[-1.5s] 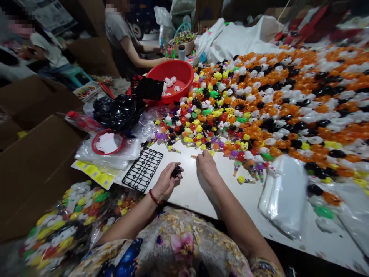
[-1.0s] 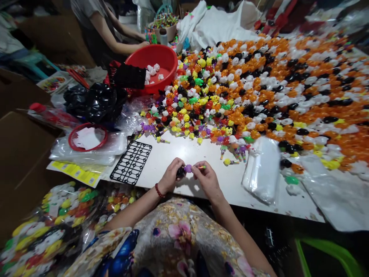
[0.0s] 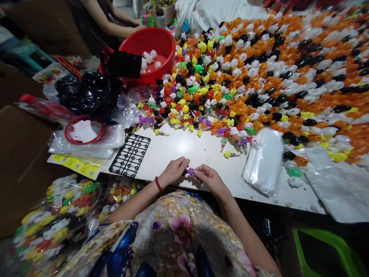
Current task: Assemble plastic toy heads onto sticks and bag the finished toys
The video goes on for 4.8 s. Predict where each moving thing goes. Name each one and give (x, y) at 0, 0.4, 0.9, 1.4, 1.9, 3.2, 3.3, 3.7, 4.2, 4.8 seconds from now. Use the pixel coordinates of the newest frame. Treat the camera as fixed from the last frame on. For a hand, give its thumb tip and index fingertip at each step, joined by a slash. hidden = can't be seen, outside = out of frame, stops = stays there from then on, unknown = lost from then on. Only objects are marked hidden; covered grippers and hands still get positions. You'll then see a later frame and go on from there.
left hand: (190, 159)/(185, 169) (189, 161)/(183, 168) (189, 161)/(186, 170) (193, 163)/(189, 173) (189, 154)/(189, 161) (192, 166)/(189, 171) (193, 166)/(189, 171) (185, 153)/(189, 165) (190, 161)/(191, 169) (188, 160)/(188, 170)
right hand: (193, 171)/(194, 172) (193, 175)/(190, 174) (192, 177)/(192, 178) (189, 178)/(191, 181) (194, 168)/(190, 162) (194, 173)/(189, 171) (193, 173)/(190, 169) (193, 173)/(189, 173) (192, 173)/(189, 175) (191, 176)/(188, 179)

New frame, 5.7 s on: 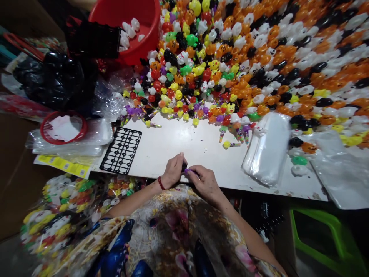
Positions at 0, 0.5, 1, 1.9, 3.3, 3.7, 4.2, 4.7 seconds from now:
black toy head: (184, 165) (183, 165) outside hidden hidden hidden hidden hidden
toy stick with purple collar: (187, 171) (194, 167) (198, 160) (198, 164) (197, 165) (207, 160) (209, 162) (204, 168)
orange pumpkin toy head: hidden hidden hidden hidden hidden (211, 127) (202, 157) (199, 164)
left hand: (183, 152)/(185, 166) (183, 147)/(186, 162) (118, 2)/(136, 16) (199, 116)/(201, 115) (247, 101)/(251, 99) (216, 119)/(216, 127) (211, 151)/(206, 156) (205, 154)/(200, 164)
right hand: (189, 171)/(185, 174) (194, 167)/(192, 168) (195, 163)/(196, 167) (198, 165)/(195, 167) (198, 167)/(195, 168) (209, 161)/(204, 160) (211, 166)/(206, 164) (205, 170)/(201, 169)

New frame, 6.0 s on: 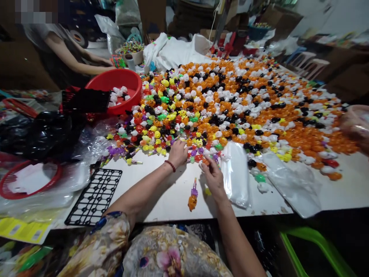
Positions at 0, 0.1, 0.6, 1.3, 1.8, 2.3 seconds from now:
orange pumpkin toy head: hidden hidden hidden (185, 182) (185, 187) (173, 180)
toy stick with orange collar: (205, 162) (205, 165) (201, 174) (192, 185) (189, 189) (179, 177)
left hand: (188, 147)/(188, 145) (192, 143)/(191, 141) (192, 147)/(190, 147) (188, 171)/(183, 180) (184, 175)/(181, 187) (171, 174)/(172, 177)
right hand: (203, 166)/(203, 157) (202, 169)/(202, 160) (203, 179)/(200, 168) (194, 187)/(189, 180) (188, 190)/(183, 188) (177, 159)/(174, 155)

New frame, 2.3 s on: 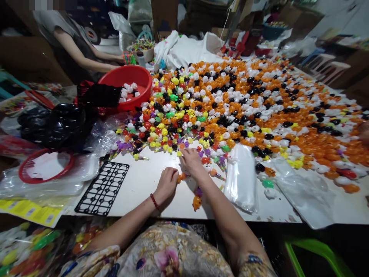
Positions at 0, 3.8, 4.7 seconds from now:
toy stick with yellow and white ends: hidden (163, 219) (177, 220)
left hand: (177, 172)/(178, 175) (160, 185)/(161, 192) (164, 181)/(162, 185)
right hand: (183, 157)/(180, 154) (170, 204)/(163, 188) (170, 210)/(169, 198)

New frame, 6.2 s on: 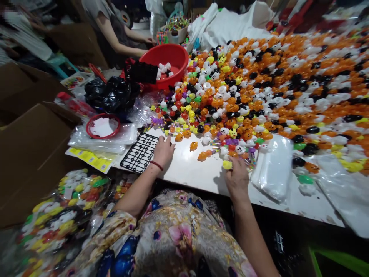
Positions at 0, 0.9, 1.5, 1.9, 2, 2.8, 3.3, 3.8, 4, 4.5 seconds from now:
toy stick with yellow and white ends: (228, 165) (242, 176) stops
black toy head: (176, 152) (193, 167) (198, 170) (218, 152) (226, 152) (227, 150) stops
toy stick with yellow collar: hidden (198, 171) (200, 174) (224, 159) (232, 157) (230, 157) stops
orange pumpkin toy head: (194, 146) (194, 146) (194, 146) (195, 145) (195, 145) (188, 154) (195, 162) (199, 168) (208, 157) hidden
toy stick with orange collar: hidden hidden hidden hidden hidden hidden (206, 161) (206, 169) (217, 160) hidden
left hand: (174, 146)/(173, 141) (194, 155)/(190, 164) (199, 163)/(194, 170) (195, 150)/(194, 151) (196, 148)/(196, 145) (189, 151)/(192, 149) (197, 155)/(195, 162) (200, 159)/(195, 168) (201, 156)/(200, 163) (213, 145)/(209, 140)
right hand: (223, 163)/(223, 158) (199, 176)/(194, 171) (198, 177)/(193, 175) (223, 164)/(219, 158) (230, 161)/(229, 154) (217, 138)/(214, 137) (206, 159)/(208, 160) (200, 168)/(202, 169) (223, 158)/(224, 158) (222, 139)/(220, 140)

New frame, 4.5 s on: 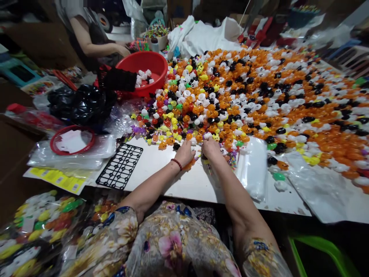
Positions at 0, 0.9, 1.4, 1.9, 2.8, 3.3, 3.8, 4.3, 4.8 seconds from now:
white toy head: (187, 155) (184, 167) (200, 156) hidden hidden hidden hidden hidden hidden
toy stick with orange collar: hidden (192, 170) (209, 160) hidden hidden hidden hidden hidden hidden
black toy head: (176, 146) (176, 146) (176, 146) (179, 151) (174, 173) (167, 171) (171, 179) (177, 185) (192, 164)
toy stick with orange collar: hidden hidden hidden hidden hidden hidden (186, 170) (190, 178) (205, 165)
left hand: (196, 151)/(192, 147) (183, 155)/(183, 165) (182, 155)/(184, 161) (180, 154)/(180, 152) (178, 161)/(175, 165) (170, 159)/(170, 163) (176, 160)/(178, 169) (182, 163)/(179, 173) (178, 158)/(178, 165)
right hand: (205, 144)/(203, 144) (191, 170)/(193, 169) (211, 160)/(211, 159) (204, 150)/(201, 151) (238, 151)/(241, 147) (206, 141)/(203, 140) (186, 169)/(191, 168) (186, 179)/(188, 176) (206, 164)/(207, 164)

